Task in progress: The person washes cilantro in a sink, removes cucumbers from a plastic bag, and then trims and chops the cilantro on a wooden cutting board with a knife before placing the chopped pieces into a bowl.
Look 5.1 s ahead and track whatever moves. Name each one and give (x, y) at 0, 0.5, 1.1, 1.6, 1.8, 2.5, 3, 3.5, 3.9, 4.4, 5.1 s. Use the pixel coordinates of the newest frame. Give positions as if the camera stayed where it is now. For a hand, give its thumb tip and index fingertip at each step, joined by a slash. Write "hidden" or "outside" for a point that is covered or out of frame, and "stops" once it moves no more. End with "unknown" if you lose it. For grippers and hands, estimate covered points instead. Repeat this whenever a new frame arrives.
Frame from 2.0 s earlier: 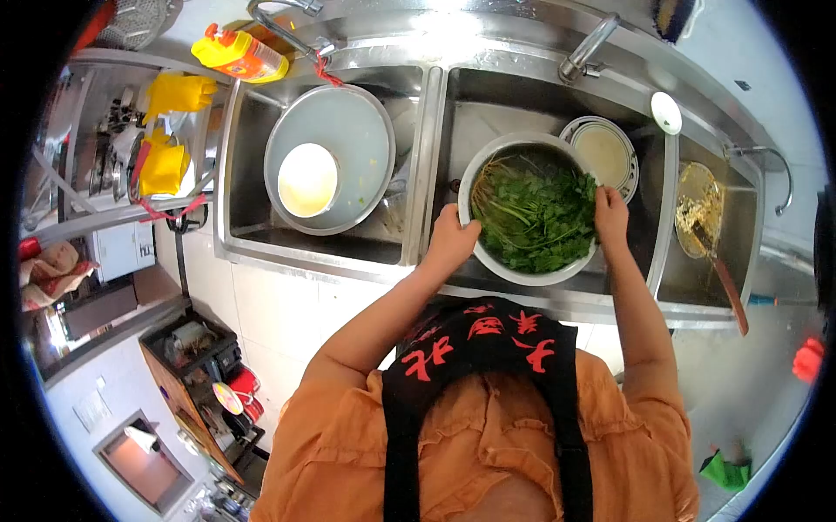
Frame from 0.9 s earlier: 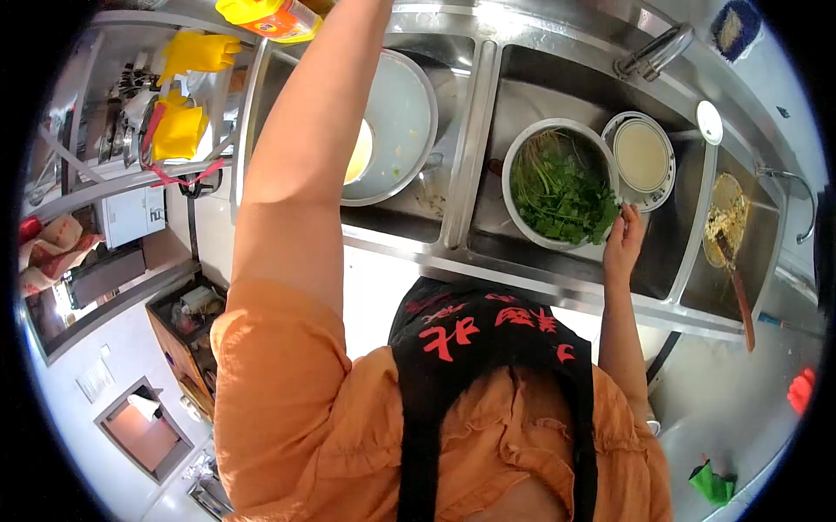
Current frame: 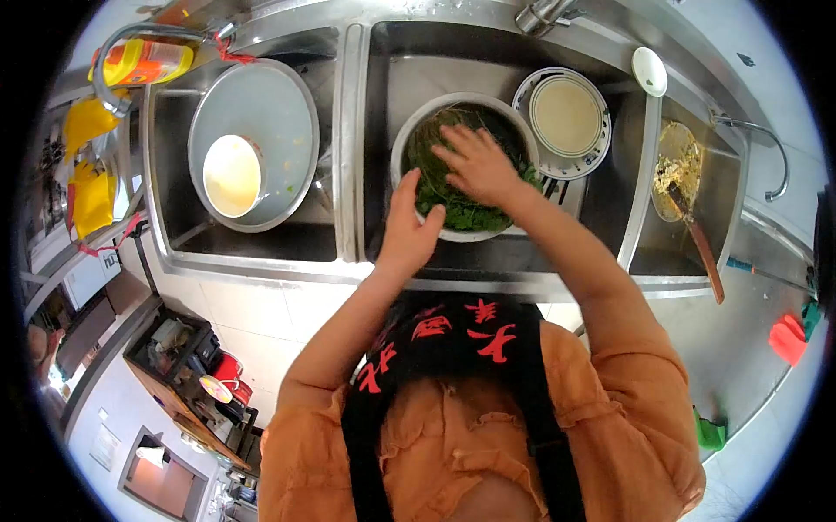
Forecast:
bunch of cilantro: (460, 176) (464, 186) (471, 193) (463, 191) (461, 191) (462, 185) (449, 190) (443, 189) (443, 187) (457, 208) (465, 272)
left hand: (432, 205)/(409, 169) (442, 141)/(418, 163) (461, 170)/(426, 138) (455, 149)/(419, 148) (469, 151)/(438, 155) (446, 160)/(442, 146) (436, 168)/(430, 154) (434, 170)/(422, 150) (435, 172)/(425, 152) (437, 218)/(440, 193) (425, 251)/(451, 198)
right hand: (453, 175)/(442, 145) (457, 145)/(474, 142) (478, 166)/(499, 144) (478, 148)/(489, 148) (465, 154)/(474, 154) (494, 180)/(505, 158) (467, 160)/(463, 144) (447, 150)/(455, 137) (431, 152)/(438, 139) (481, 180)/(477, 172) (514, 248)/(506, 218)

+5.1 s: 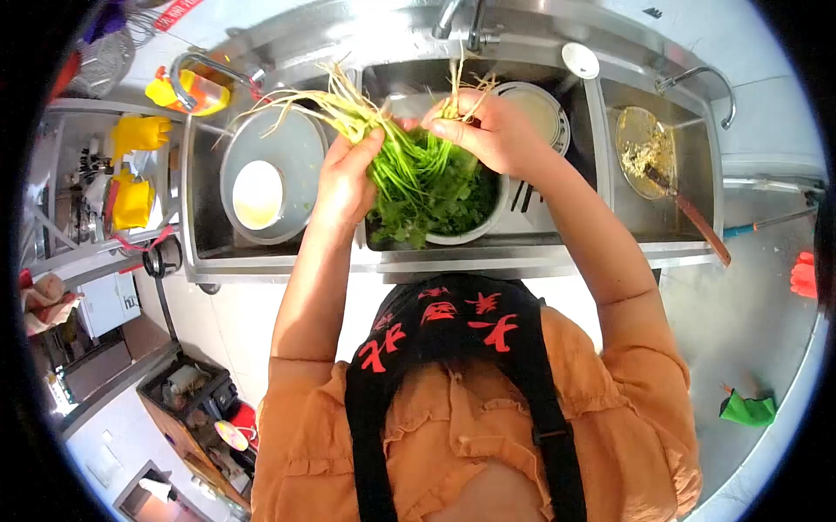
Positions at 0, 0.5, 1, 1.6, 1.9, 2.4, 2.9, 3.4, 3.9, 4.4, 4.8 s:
bunch of cilantro: (418, 170) (371, 163) (402, 184) (385, 187) (387, 190) (376, 175) (393, 190) (413, 190) (416, 178) (420, 184) (410, 188)
left hand: (381, 131)/(397, 113) (359, 116)/(361, 80) (377, 141)/(384, 112) (336, 146)/(333, 123) (359, 152)/(355, 123) (305, 139)/(304, 122) (360, 148)/(358, 111) (390, 138)/(374, 110) (375, 130)/(348, 114) (396, 142)/(379, 111) (414, 149)/(384, 104)
right hand: (433, 125)/(433, 122) (384, 29)/(370, 25) (419, 115)/(410, 105) (542, 77)/(531, 79) (394, 100)/(387, 106) (601, 72)/(587, 64) (381, 127)/(378, 109) (409, 107)/(403, 104) (427, 100)/(416, 97) (422, 105)/(410, 104) (409, 106)/(390, 94)

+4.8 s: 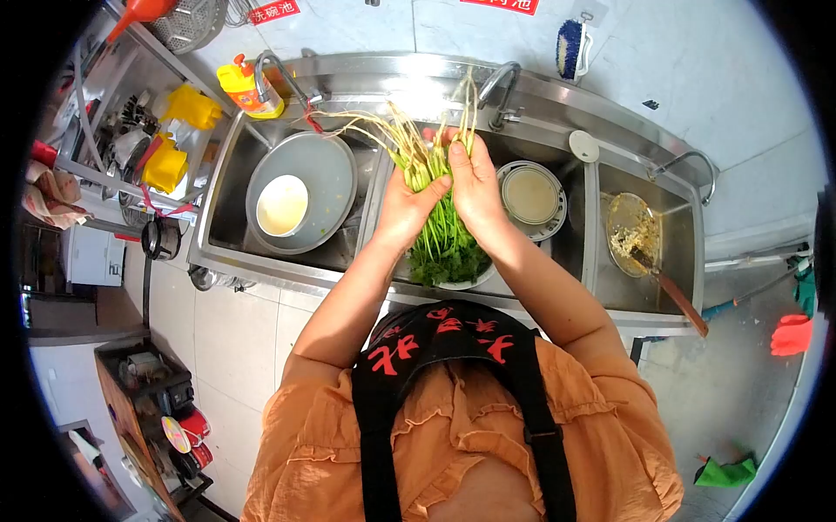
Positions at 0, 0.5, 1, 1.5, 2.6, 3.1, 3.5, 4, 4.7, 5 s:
left hand: (447, 178)/(431, 143) (437, 175)/(432, 152) (425, 170)/(423, 164) (419, 166)/(416, 160) (415, 169)/(414, 151) (431, 175)/(428, 143) (399, 163)/(393, 138) (434, 183)/(429, 144) (418, 172)/(418, 148) (399, 166)/(398, 149)
right hand: (453, 144)/(440, 134) (457, 137)/(438, 136) (477, 134)/(473, 133) (497, 126)/(488, 125) (436, 173)/(439, 165) (461, 154)/(460, 146) (501, 137)/(498, 133) (430, 176)/(438, 164) (445, 166)/(447, 159) (501, 148)/(498, 141)

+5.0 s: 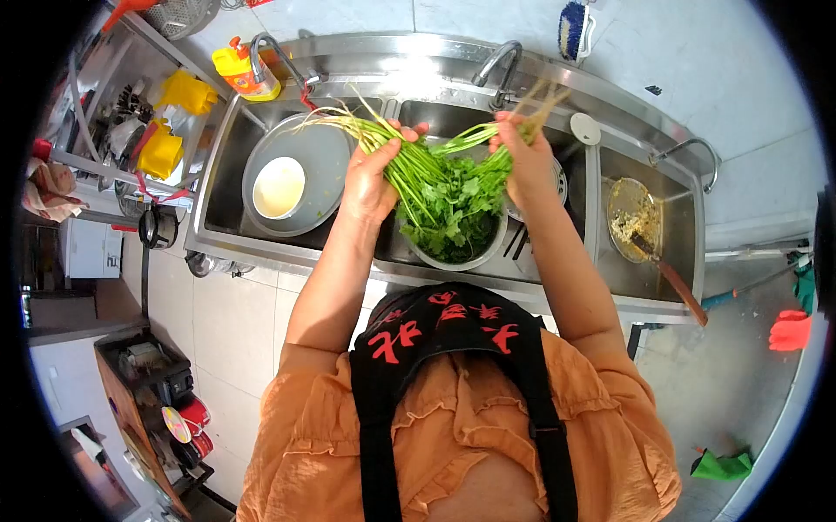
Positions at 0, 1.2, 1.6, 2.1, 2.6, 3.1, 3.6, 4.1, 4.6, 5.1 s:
bunch of cilantro: (441, 180) (455, 197) (464, 196) (461, 185) (465, 203) (466, 189) (460, 202) (468, 204) (467, 190) (470, 202)
left hand: (398, 140)/(397, 124) (449, 163)/(443, 127) (435, 159)/(437, 132) (427, 154)/(433, 132) (453, 181)/(456, 142) (410, 146)/(418, 125) (453, 170)/(461, 157) (433, 161)/(423, 121) (402, 140)/(416, 129) (460, 182)/(470, 180)
right hand: (502, 124)/(499, 117) (464, 140)/(459, 139) (497, 127)/(492, 120) (499, 120)/(494, 117) (461, 148)/(455, 140) (511, 115)/(499, 118) (451, 152)/(446, 149) (480, 138)/(479, 141) (508, 126)/(500, 130) (457, 154)/(450, 149)

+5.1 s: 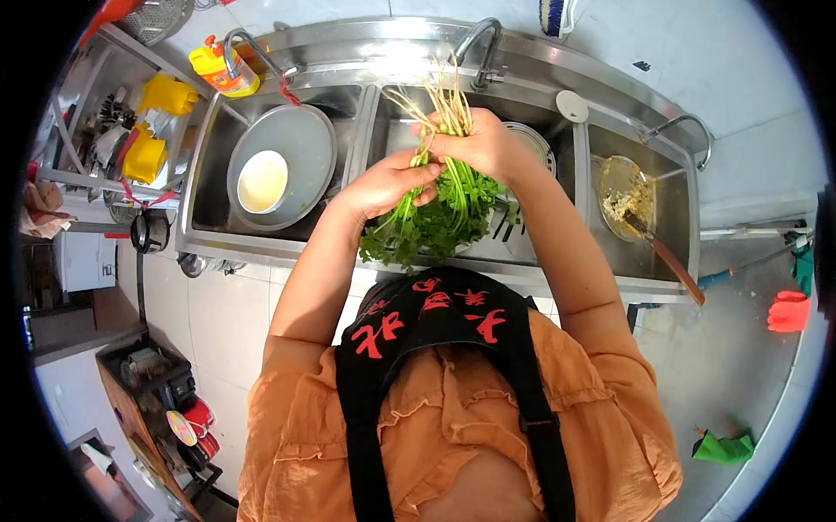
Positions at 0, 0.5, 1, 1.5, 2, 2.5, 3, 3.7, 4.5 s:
bunch of cilantro: (447, 185) (460, 175) (457, 167) (461, 155) (477, 148) (414, 153) (362, 148) (386, 150) hidden
left hand: (435, 164)/(447, 162) (374, 115)/(395, 99) (386, 113)/(399, 96) (461, 162)/(455, 120) (387, 184)/(374, 162) (379, 144)/(448, 155) (387, 144)/(396, 144) (433, 169)/(431, 163) (335, 192)/(343, 179)
right hand: (429, 136)/(423, 131) (459, 127)/(459, 125) (449, 127)/(451, 122) (446, 116)/(447, 105) (504, 95)/(499, 93) (403, 217)/(392, 207) (452, 217)/(435, 154) (413, 190)/(418, 155) outside

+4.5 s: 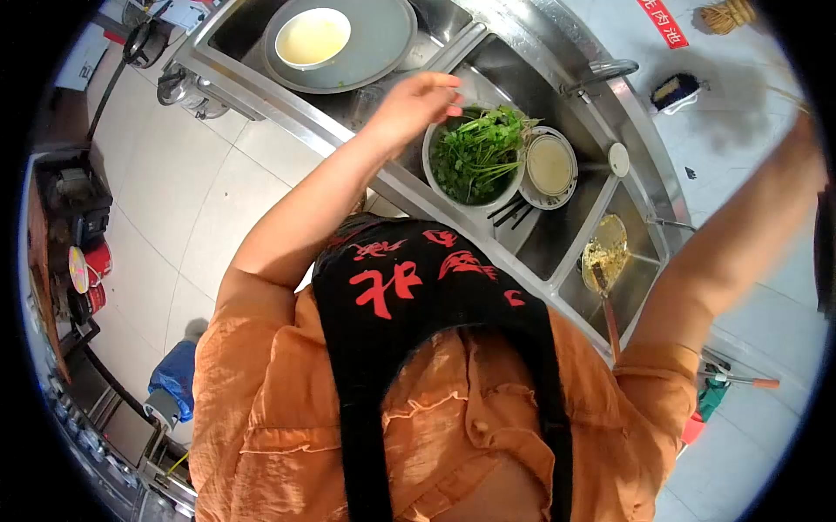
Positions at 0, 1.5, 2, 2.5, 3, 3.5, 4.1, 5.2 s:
bunch of cilantro: hidden (772, 69) (758, 73) (742, 79) (608, 218) (773, 70) hidden hidden
left hand: (449, 90)/(455, 84) (404, 71)/(406, 58) (419, 100)/(430, 74) (354, 124)/(364, 109) (341, 139)/(351, 125) (360, 129)/(372, 115) (374, 183)/(383, 166) unknown

